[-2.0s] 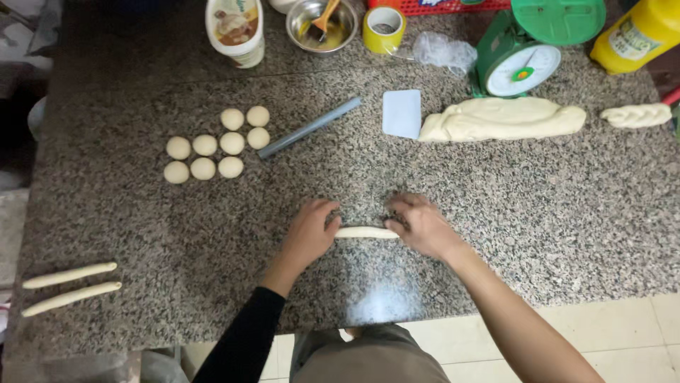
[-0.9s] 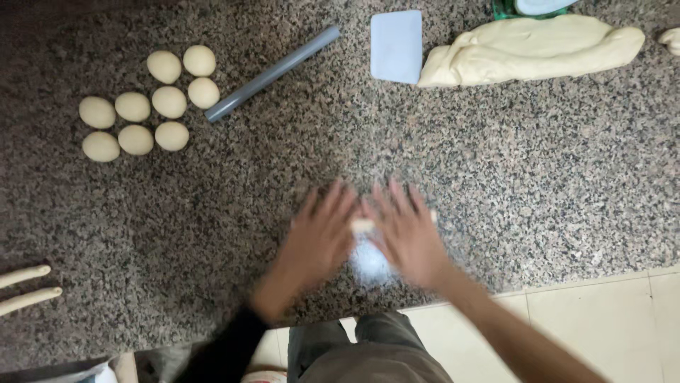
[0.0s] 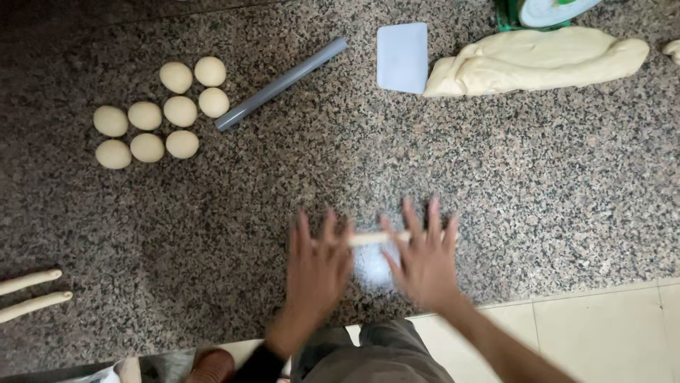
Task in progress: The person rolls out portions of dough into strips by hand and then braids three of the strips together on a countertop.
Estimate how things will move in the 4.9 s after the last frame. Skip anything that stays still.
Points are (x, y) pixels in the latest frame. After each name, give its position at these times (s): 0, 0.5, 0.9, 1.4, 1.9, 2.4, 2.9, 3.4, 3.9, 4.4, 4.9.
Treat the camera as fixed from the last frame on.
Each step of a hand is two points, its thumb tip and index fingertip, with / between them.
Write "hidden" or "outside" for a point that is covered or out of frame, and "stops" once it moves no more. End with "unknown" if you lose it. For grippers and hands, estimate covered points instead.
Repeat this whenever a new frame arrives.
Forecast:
dough strip: (374, 238) (372, 245) (363, 199) (367, 216) (376, 245) (365, 255) (242, 245) (227, 238) (223, 246) stops
dough strip: (15, 284) (15, 284) (15, 284) (15, 284) (15, 284) (15, 284) (15, 284) (15, 284) (15, 284) (15, 284) (24, 273)
left hand: (354, 254)/(347, 215) (357, 281)/(354, 242) (342, 166)/(325, 128) (340, 194)/(322, 159) (344, 265)/(328, 224) (338, 271)/(334, 260) (242, 291)/(225, 276) (226, 290)/(221, 284) (233, 307)/(222, 293) outside outside
right hand: (382, 250)/(381, 212) (374, 277)/(371, 238) (351, 175)/(354, 135) (367, 202)/(368, 164) (410, 260)/(419, 216) (408, 237)/(409, 225) (236, 182)/(246, 177) (223, 175)/(227, 168) (228, 165)/(220, 146) (103, 226)/(91, 205) (79, 257)/(73, 229)

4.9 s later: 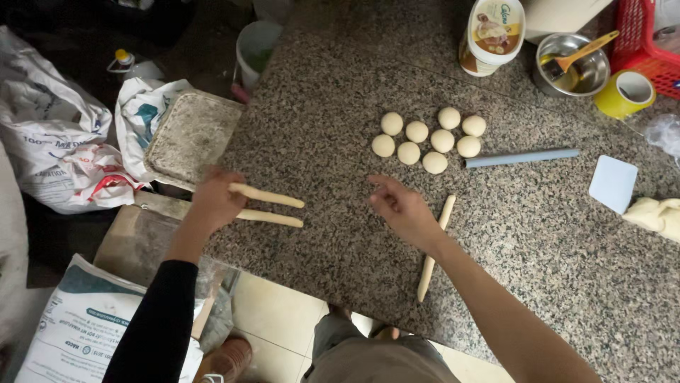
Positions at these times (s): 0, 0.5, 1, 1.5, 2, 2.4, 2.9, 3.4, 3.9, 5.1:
dough strip: (263, 196) (363, 191) (594, 268) (628, 308) (606, 320) (597, 273) (601, 265) (616, 313) (615, 300) (503, 262)
left hand: (241, 197)/(243, 183) (364, 201)/(361, 187) (584, 258)/(578, 253) (616, 277)/(597, 260) (627, 347)/(609, 302) (603, 258)/(596, 224) (597, 222)/(573, 188) (600, 322)/(593, 289) (588, 298)/(576, 261) (484, 225)/(485, 213)
right hand: (373, 201)/(370, 180) (421, 206)/(408, 191) (650, 281)/(628, 271) (679, 291)/(672, 283) (602, 336)/(613, 303) (619, 262)/(615, 230) (642, 241)/(649, 215) (639, 331)/(648, 298) (659, 326)/(670, 291) (541, 296)/(537, 285)

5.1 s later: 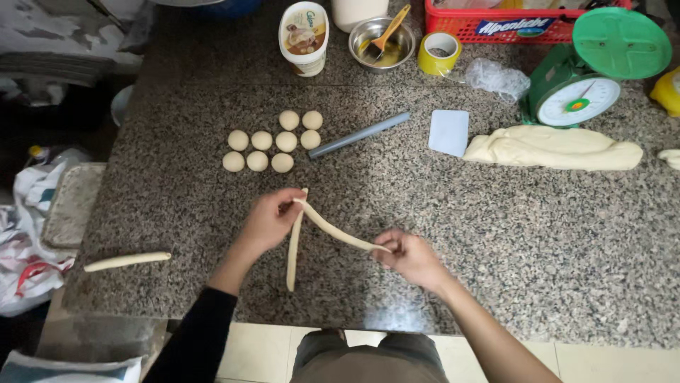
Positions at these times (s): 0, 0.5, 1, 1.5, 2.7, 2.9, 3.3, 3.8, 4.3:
dough strip: (127, 260) (127, 260) (127, 260) (127, 260) (236, 208) (391, 215) (497, 234) (501, 258) (490, 256)
left hand: (303, 204)/(306, 193) (306, 184)/(305, 180) (300, 182)/(301, 181) (168, 208)/(169, 188) (237, 220)/(241, 207) (385, 222)/(389, 206) (499, 245)/(499, 233) (528, 230)/(511, 210) (515, 243)/(496, 214)
right hand: (375, 253)/(375, 245) (359, 264)/(366, 259) (356, 244)/(367, 250) (256, 208)/(262, 198) (310, 206)/(303, 200) (429, 204)/(400, 208) (556, 238)/(544, 231) (530, 228)/(529, 211) (515, 236)/(514, 213)

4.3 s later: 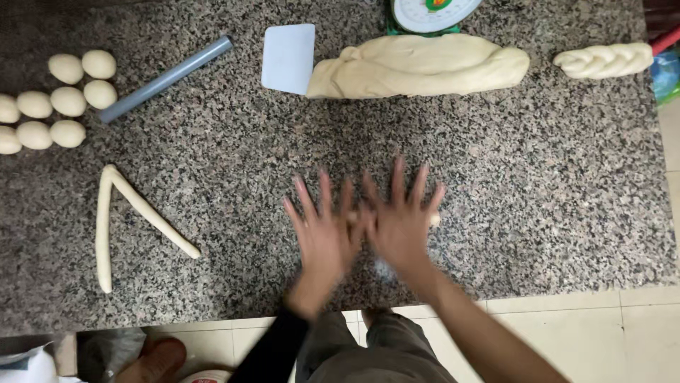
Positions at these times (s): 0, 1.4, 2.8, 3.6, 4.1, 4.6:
dough strip: (361, 218) (368, 238) (372, 215) (181, 221) (63, 208) (72, 198)
left hand: (364, 214)/(344, 180) (373, 268)/(358, 229) (302, 235)/(295, 206) (110, 256)/(113, 238) outside/(7, 218) (15, 231)/(27, 224)
right hand: (362, 206)/(368, 174) (369, 265)/(366, 228) (437, 236)/(448, 210) (233, 195)/(231, 171) (107, 169)/(112, 162) (118, 162)/(125, 158)

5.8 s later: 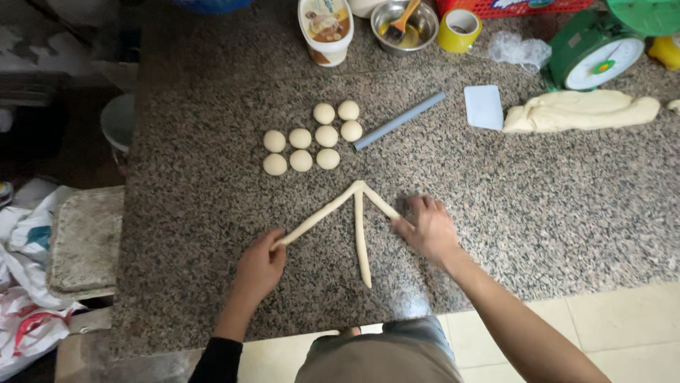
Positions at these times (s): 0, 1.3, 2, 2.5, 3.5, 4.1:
dough strip: (360, 236) (361, 236) (398, 171) (383, 159) (342, 217) (342, 219)
dough strip: (394, 215) (354, 160) (346, 163) (398, 206) stops
dough strip: (316, 218) (339, 205) (339, 205) (339, 205) (339, 188) (379, 213)
left hand: (285, 246)/(281, 230) (352, 156)/(351, 149) (345, 168)/(340, 158) (423, 237)/(426, 219) (332, 183)/(332, 173) (407, 236)/(409, 227)
right hand: (396, 221)/(413, 201) (342, 249)/(369, 230) (408, 168)/(409, 164) (381, 165)/(381, 158) (318, 240)/(310, 226) (411, 216)/(415, 204)

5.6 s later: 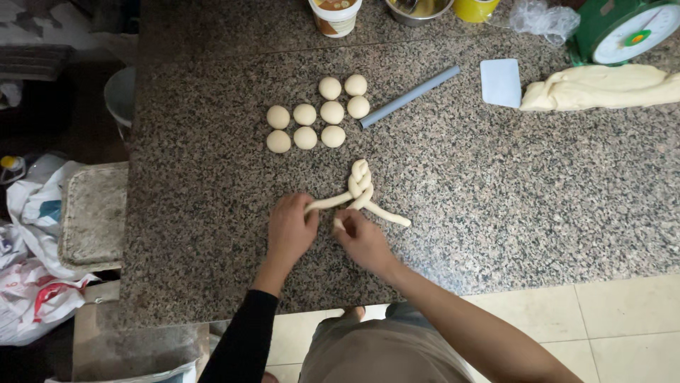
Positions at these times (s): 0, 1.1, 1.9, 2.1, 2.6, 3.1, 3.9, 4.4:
dough strip: (330, 202) (373, 205) (372, 218) (372, 218) (373, 219) (370, 214) (369, 211) (366, 208)
dough strip: (360, 202) (355, 221) (345, 218) (347, 212) (362, 216) (364, 215) (365, 206) (369, 219)
dough strip: (380, 212) (385, 203) (365, 216) (364, 217) stops
left hand: (316, 210)/(310, 205) (397, 235)/(394, 224) (331, 228)/(325, 225) (340, 213)/(337, 207) (380, 239)/(375, 228) (393, 251)/(384, 235) (354, 235)/(349, 231) (368, 243)/(366, 240)
right hand: (338, 231)/(341, 219) (390, 199)/(388, 196) (351, 242)/(352, 225) (347, 250)/(349, 232) (389, 234)/(392, 217) (382, 222)/(383, 219) (365, 266)/(361, 239) (388, 247)/(389, 233)

